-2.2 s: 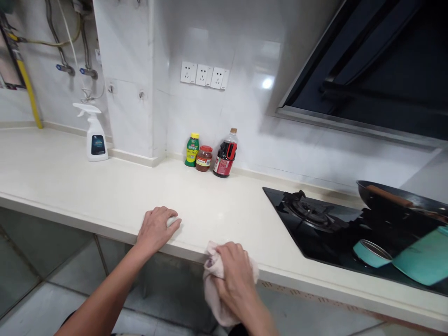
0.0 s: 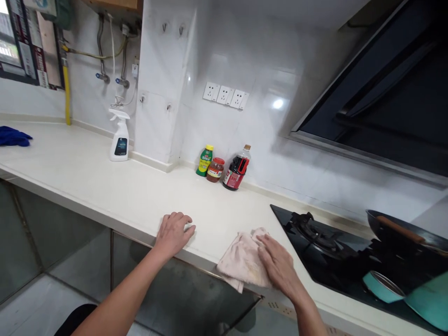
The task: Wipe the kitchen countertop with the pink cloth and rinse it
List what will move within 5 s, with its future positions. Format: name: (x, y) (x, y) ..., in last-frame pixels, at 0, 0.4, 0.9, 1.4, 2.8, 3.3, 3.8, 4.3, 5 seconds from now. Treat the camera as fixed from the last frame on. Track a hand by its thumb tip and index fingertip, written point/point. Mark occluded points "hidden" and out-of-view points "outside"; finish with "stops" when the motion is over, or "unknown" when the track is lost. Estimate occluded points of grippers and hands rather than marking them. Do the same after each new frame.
pink cloth: (244, 260) (205, 249) (207, 253) (278, 274) (266, 249) (228, 213) (159, 219) (208, 239) (171, 198)
left hand: (191, 227)/(191, 225) (195, 224)/(193, 223) (193, 223)/(191, 222) (194, 227)/(193, 224) (193, 228)/(194, 226) (137, 202)/(137, 200) (124, 191)/(122, 192) (124, 195)/(120, 195) (123, 190)/(120, 192)
right hand: (259, 251)/(257, 238) (202, 260)/(211, 231) (213, 282)/(210, 250) (281, 275)/(281, 259) (266, 244)/(262, 237) (221, 201)/(225, 196) (154, 221)/(150, 206) (208, 246)/(205, 229) (164, 190)/(168, 182)

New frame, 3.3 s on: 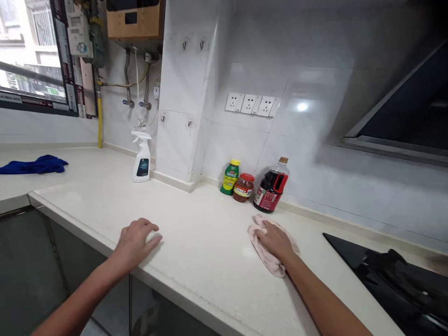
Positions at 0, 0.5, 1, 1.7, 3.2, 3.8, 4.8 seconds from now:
pink cloth: (270, 246) (185, 262) (252, 297) (195, 225) (181, 292) (149, 272) outside
left hand: (158, 235)/(158, 232) (144, 222)/(142, 222) (144, 226)/(140, 225) (143, 221)/(140, 221) (140, 219)/(139, 223) (139, 217)/(136, 225) (144, 218)/(139, 224)
right hand: (258, 231)/(262, 222) (178, 265)/(172, 242) (255, 310)/(246, 278) (188, 216)/(191, 205) (173, 289)/(176, 254) (144, 282)/(131, 270) outside

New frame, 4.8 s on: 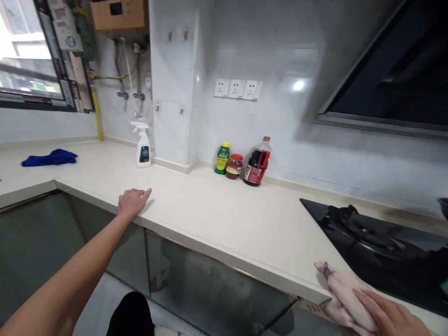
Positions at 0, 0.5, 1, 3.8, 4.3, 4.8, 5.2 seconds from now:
pink cloth: (346, 295) (187, 236) (172, 231) (135, 217) (93, 201) (159, 225) (221, 248)
left hand: (150, 191)/(146, 197) (157, 210)/(156, 197) (182, 263)/(185, 229) (135, 224)/(140, 217) (95, 214)/(102, 198) (158, 238)/(164, 220) (229, 261)/(235, 245)
right hand: (352, 321)/(347, 296) (178, 248)/(181, 234) (175, 256)/(172, 237) unknown

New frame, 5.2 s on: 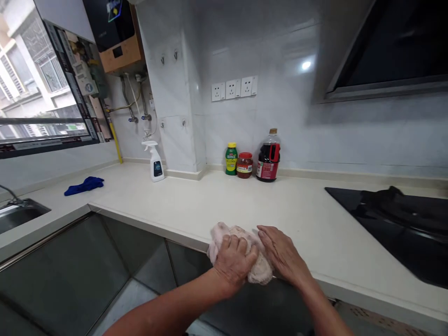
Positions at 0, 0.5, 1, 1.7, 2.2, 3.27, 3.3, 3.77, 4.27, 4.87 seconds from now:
pink cloth: (239, 250) (247, 249) (211, 242) (287, 263) outside (247, 255) (254, 258) (394, 297) (386, 263) (339, 243)
left hand: (249, 263)/(253, 246) (255, 270)/(257, 247) (210, 213)/(211, 210) (206, 208)/(205, 210) (212, 212)/(209, 214) (211, 212)/(208, 214) (210, 212)/(208, 214) (212, 213)/(210, 215) stops
right hand: (268, 241)/(258, 231) (243, 275)/(253, 244) (209, 240)/(208, 231) (299, 276)/(294, 263) outside (255, 263)/(252, 251) (259, 267)/(257, 253) (412, 324)/(411, 294) (412, 256)/(411, 252) (343, 239)/(344, 225)

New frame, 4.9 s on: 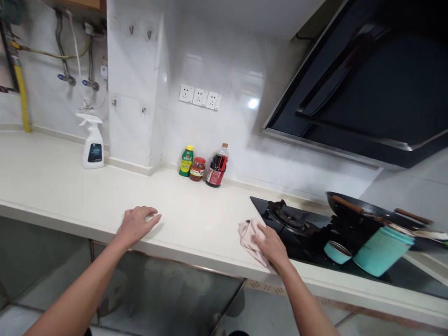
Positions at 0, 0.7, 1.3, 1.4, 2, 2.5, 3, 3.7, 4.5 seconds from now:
pink cloth: (253, 240) (253, 250) (242, 209) (227, 203) (189, 217) (240, 210) (197, 190) (128, 200) (181, 193)
left hand: (159, 216)/(158, 216) (157, 218)/(156, 217) (158, 218)/(157, 216) (158, 216)/(157, 215) (154, 215)/(153, 216) (154, 219)/(156, 215) (154, 220)/(157, 214) (144, 212)/(147, 211) (143, 211)/(146, 209)
right hand: (256, 237)/(258, 227) (256, 249)/(251, 238) (239, 209)/(241, 203) (226, 203)/(228, 198) (191, 221)/(188, 212) (239, 214)/(240, 207) (197, 193)/(198, 189) (133, 208)/(127, 200) (179, 196)/(179, 191)

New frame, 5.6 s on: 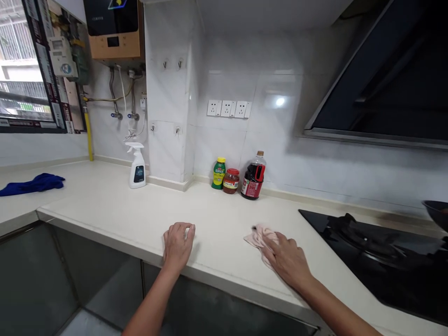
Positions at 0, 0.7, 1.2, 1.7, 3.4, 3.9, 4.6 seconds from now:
pink cloth: (265, 243) (235, 272) (341, 304) (222, 270) hidden hidden (181, 198)
left hand: (191, 228)/(193, 229) (190, 227)/(190, 229) (194, 230)/(194, 232) (193, 231)/(193, 235) (157, 228)/(160, 213) (157, 226)/(161, 210) (117, 216)/(119, 216)
right hand: (266, 248)/(262, 238) (243, 292)/(235, 271) (362, 333)/(353, 310) (233, 293)/(223, 268) unknown

